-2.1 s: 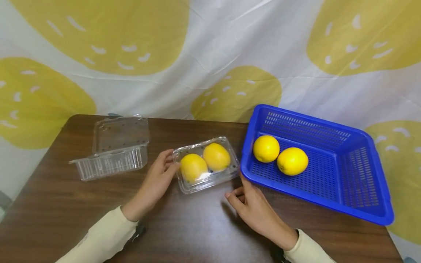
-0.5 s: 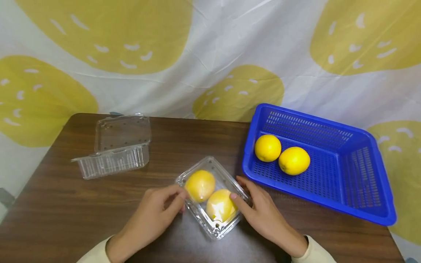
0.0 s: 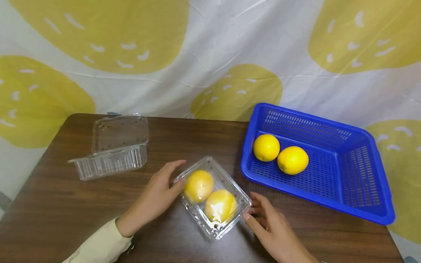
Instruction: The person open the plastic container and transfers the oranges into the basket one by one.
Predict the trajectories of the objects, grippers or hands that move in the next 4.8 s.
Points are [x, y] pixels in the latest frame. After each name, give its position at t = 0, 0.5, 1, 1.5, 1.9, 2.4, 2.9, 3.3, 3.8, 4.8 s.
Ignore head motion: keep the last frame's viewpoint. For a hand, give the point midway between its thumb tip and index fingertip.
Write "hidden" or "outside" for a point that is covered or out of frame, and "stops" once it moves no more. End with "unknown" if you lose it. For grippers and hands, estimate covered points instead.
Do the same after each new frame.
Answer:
clear plastic clamshell container: [212, 197] [213, 197] [209, 195] [204, 193] stops
orange: [199, 186] [199, 186] [194, 189] [189, 192] stops
orange: [220, 206] [221, 206] [221, 199] [218, 195] [217, 192] stops
left hand: [190, 167] [195, 167] [189, 177] [182, 186] [180, 188] [180, 188] [185, 187] [194, 193] [210, 196] [226, 199]
right hand: [247, 199] [243, 207] [243, 197] [237, 191] [236, 187] [236, 185] [237, 191] [236, 197] [235, 200] [233, 199]

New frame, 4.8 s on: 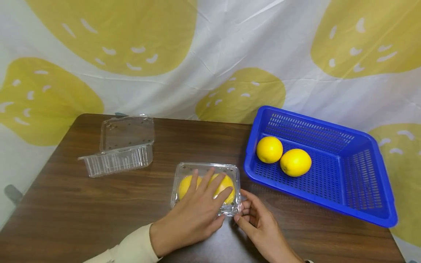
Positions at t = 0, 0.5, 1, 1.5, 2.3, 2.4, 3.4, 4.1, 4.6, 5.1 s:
left hand: [229, 199] [238, 200] [240, 199] [242, 197] [242, 199] [242, 199] stops

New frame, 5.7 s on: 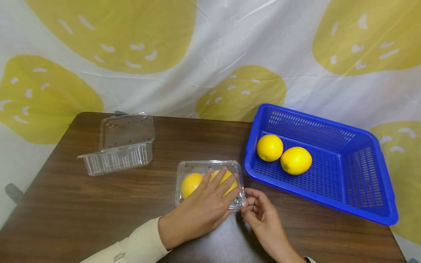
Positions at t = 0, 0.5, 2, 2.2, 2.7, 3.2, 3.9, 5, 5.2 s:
left hand: [237, 196] [230, 195] [209, 195] [206, 196] [202, 196] [198, 196] [194, 196] unknown

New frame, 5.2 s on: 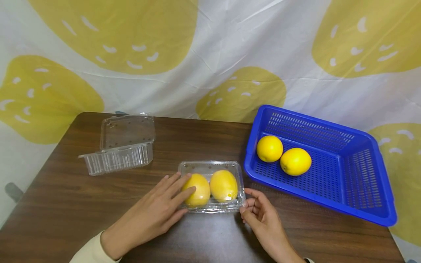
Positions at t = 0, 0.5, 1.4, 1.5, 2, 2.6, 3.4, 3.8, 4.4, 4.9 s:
clear plastic clamshell container: [211, 187] [211, 187] [211, 187] [211, 187] [212, 186] [212, 186] [213, 185] [213, 184] [211, 185] [207, 177]
left hand: [194, 197] [194, 197] [195, 195] [195, 194] [190, 192] [189, 190] [188, 180] [181, 172] [182, 178] [183, 172]

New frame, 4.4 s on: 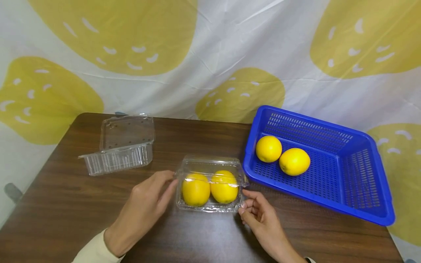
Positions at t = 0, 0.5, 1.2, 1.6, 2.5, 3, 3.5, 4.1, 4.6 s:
left hand: [181, 178] [182, 172] [181, 174] [180, 178] [182, 190] stops
right hand: [240, 197] [237, 199] [237, 199] [237, 198] [239, 197] [240, 197] [238, 195] [225, 192] [213, 191]

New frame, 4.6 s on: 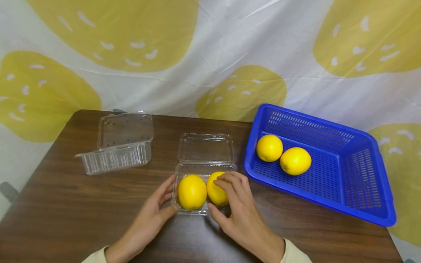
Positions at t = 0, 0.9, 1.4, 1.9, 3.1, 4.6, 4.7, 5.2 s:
orange: [192, 192] [192, 192] [191, 192] [191, 190] [194, 186] [209, 177] [212, 175] [231, 165]
right hand: [214, 191] [198, 191] [194, 188] [193, 186] [194, 185] [210, 176] [213, 175] [231, 165]

